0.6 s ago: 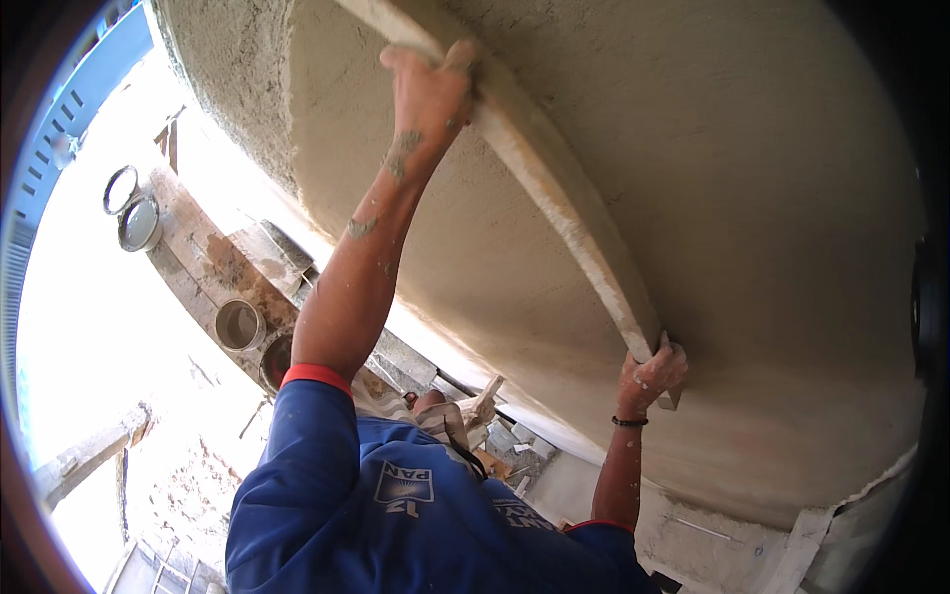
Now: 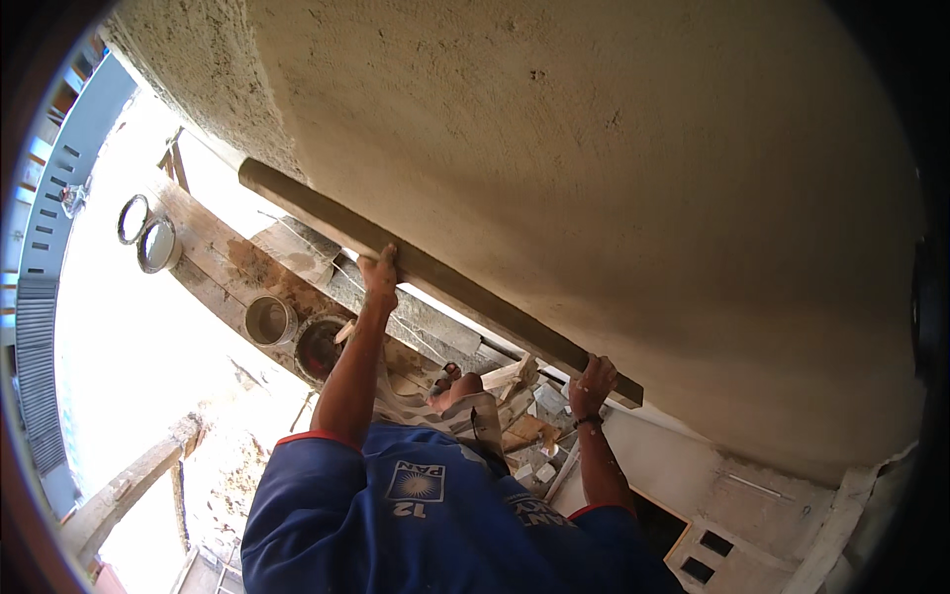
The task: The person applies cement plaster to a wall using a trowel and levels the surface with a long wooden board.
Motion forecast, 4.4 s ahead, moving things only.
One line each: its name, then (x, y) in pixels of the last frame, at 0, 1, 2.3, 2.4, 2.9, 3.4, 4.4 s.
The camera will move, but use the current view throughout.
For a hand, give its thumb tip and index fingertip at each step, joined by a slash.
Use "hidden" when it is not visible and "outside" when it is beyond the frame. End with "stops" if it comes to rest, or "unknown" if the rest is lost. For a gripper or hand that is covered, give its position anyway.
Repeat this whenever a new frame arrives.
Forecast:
long wooden board: (450, 288) (540, 456) (608, 437) (607, 431) (611, 411) (610, 414) (606, 483)
left hand: (394, 242)/(385, 247) (485, 377)/(490, 371) (333, 337)/(325, 336) (339, 341)/(329, 337) (348, 352)/(336, 348) (356, 358)/(345, 353) (381, 317)/(377, 306)
right hand: (582, 376)/(595, 355) (598, 500)/(614, 485) (633, 446)/(644, 441) (632, 441)/(641, 436) (649, 423)/(669, 413) (651, 422)/(677, 423) (465, 439)/(474, 448)

